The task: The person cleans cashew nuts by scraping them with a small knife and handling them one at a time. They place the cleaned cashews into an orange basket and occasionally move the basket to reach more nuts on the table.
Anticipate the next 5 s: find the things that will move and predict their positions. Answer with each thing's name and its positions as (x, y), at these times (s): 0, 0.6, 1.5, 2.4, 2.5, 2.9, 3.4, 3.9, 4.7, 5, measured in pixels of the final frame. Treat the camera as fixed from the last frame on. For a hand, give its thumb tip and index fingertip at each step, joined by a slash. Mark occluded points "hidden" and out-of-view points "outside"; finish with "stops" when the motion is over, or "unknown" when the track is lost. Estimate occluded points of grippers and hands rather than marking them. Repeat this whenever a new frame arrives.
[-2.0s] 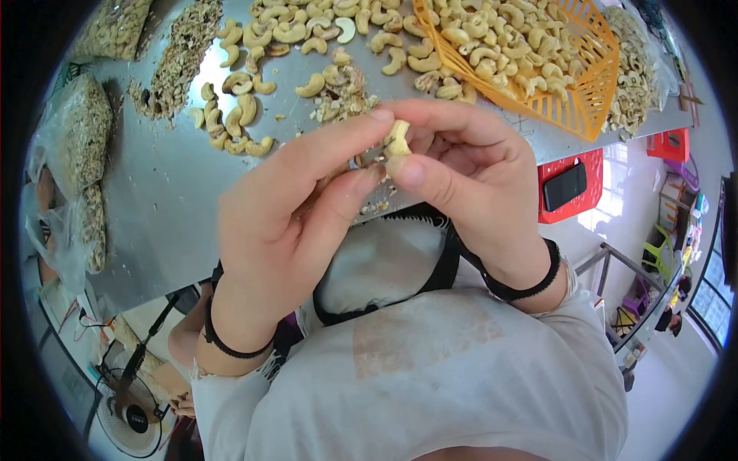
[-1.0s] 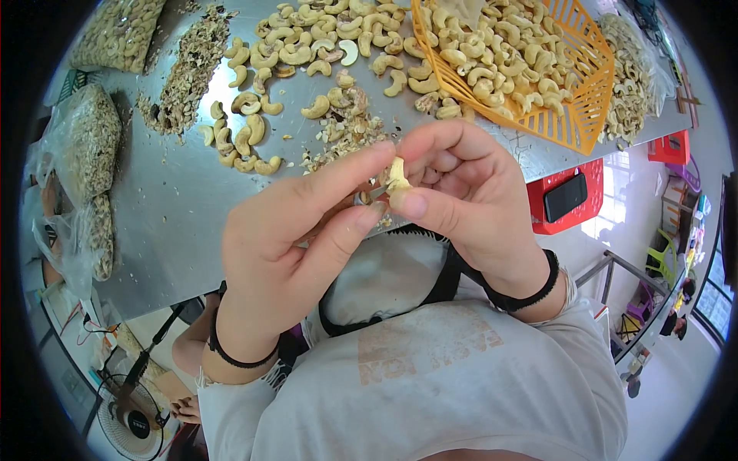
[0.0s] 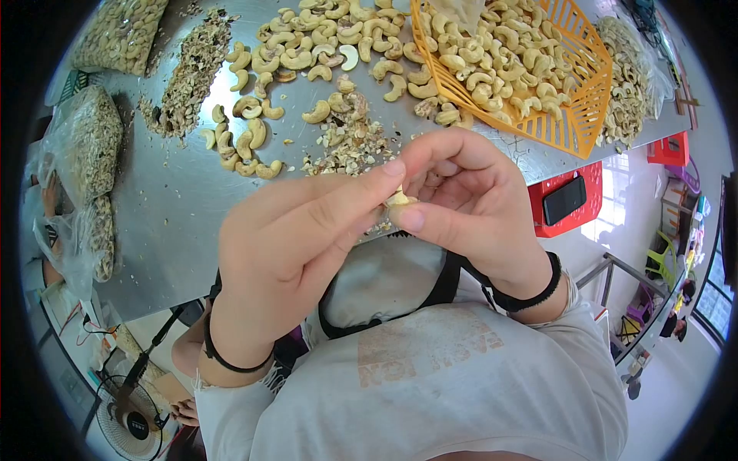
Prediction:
small wooden-handled knife: (362, 196) (365, 201) (362, 186) (332, 165) (292, 156) (312, 166) (334, 178) (339, 202) (371, 215) (377, 233)
pale cashew nut: (399, 199) (400, 183) (392, 187) (467, 111) (521, 66) hidden hidden hidden hidden hidden
cashew nut with skin patches: (318, 113) (318, 113) (318, 113) (318, 113) (318, 113) (316, 113) (375, 163) (383, 191) (405, 188) (412, 210)
left hand: (359, 219)/(383, 171) (365, 222)/(376, 160) (354, 211)/(373, 156) (321, 188)/(350, 151) (287, 175)/(315, 141) (309, 133)/(301, 107) (351, 185)/(347, 163) (359, 210)/(361, 188) (369, 225)/(372, 137) (387, 248)/(380, 145)
right hand: (407, 225)/(403, 169) (423, 197)/(398, 151) (413, 197)/(391, 158) (489, 127)/(476, 94) (541, 87)/(543, 53) (463, 143)/(469, 102) (395, 176)/(383, 150) (398, 175)/(361, 183) (415, 219)/(392, 153) (421, 257)/(398, 177)

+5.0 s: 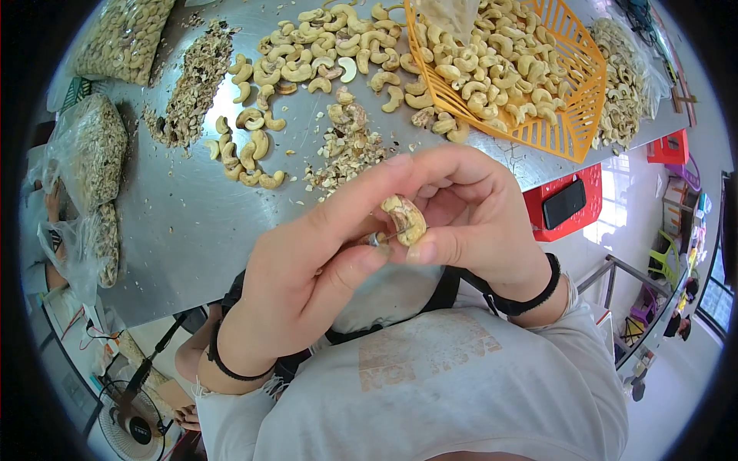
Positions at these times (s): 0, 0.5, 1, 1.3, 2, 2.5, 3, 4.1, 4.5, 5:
small wooden-handled knife: (375, 240) (371, 233) (368, 209) (372, 199) hidden hidden hidden (363, 187) (368, 190) (362, 183)
cashew nut with skin patches: (407, 218) (394, 203) (399, 184) (397, 180) (386, 168) (385, 168) (372, 189) (386, 170) stops
left hand: (384, 254)/(377, 157) (355, 222)/(377, 161) (368, 227)/(369, 148) (362, 212)/(378, 144) (348, 198)/(359, 146) (351, 188)/(366, 134) (345, 178)/(354, 139) (366, 201)/(366, 125) (372, 203)/(373, 126) (355, 199)/(363, 132)
right hand: (417, 262)/(394, 188) (392, 241)/(393, 173) (405, 222)/(393, 149) (398, 215)/(393, 145) (401, 187)/(377, 140) (406, 173)/(370, 141) (402, 181)/(384, 175) (407, 173)/(378, 164) (414, 174)/(383, 164) (407, 183)/(386, 164)

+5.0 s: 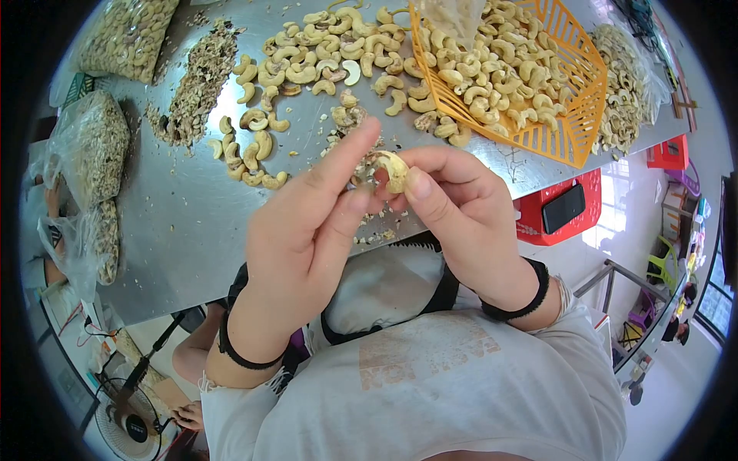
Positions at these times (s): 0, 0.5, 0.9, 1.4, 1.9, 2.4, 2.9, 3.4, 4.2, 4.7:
small wooden-handled knife: (367, 184) (358, 187) (366, 201) (360, 194) (363, 194) (285, 224) (278, 208) (290, 215) (393, 192) (382, 192)
cashew nut with skin patches: (394, 171) (392, 180) (395, 178) (393, 178) (393, 180) (571, 67) (518, 72) (504, 82) (416, 165) (410, 166)
left hand: (360, 200)/(369, 134) (361, 206)/(368, 140) (370, 212)/(376, 139) (365, 209)/(371, 146) (360, 205)/(375, 146) (268, 181)/(300, 132) (262, 168)/(286, 126) (279, 179)/(296, 131) (387, 201)/(406, 122) (385, 205)/(395, 126)
right hand: (411, 185)/(390, 166) (402, 198)/(396, 179) (402, 197)/(401, 176) (404, 196)/(400, 177) (403, 196)/(397, 175) (569, 88)/(554, 61) (546, 86)/(503, 74) (528, 94)/(490, 90) (430, 180)/(408, 158) (435, 179)/(403, 159)

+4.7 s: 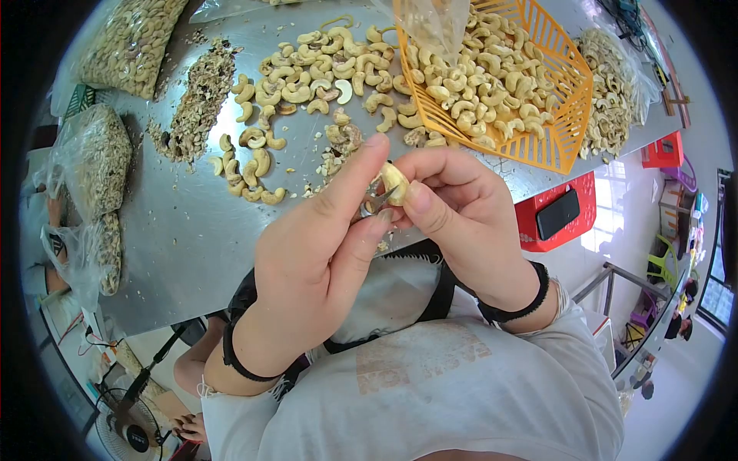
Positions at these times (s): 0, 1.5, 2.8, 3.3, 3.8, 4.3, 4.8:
small wooden-handled knife: (370, 206) (270, 189) (344, 215) (347, 216) (340, 201) hidden hidden
plump cashew nut: (262, 163) (304, 171) (355, 190) (357, 192) (358, 194) (356, 203) (356, 206)
left hand: (374, 218)/(379, 146) (308, 197)/(289, 174) (344, 226)/(352, 163) (348, 225)/(359, 163) (340, 220)/(349, 163) (342, 218)/(357, 166) (339, 223)/(354, 170)
right hand: (416, 193)/(389, 175) (345, 207)/(338, 181) (375, 204)/(381, 184) (377, 201)/(381, 186) (377, 202)/(380, 190) (381, 212)/(383, 193) (385, 212)/(384, 194)

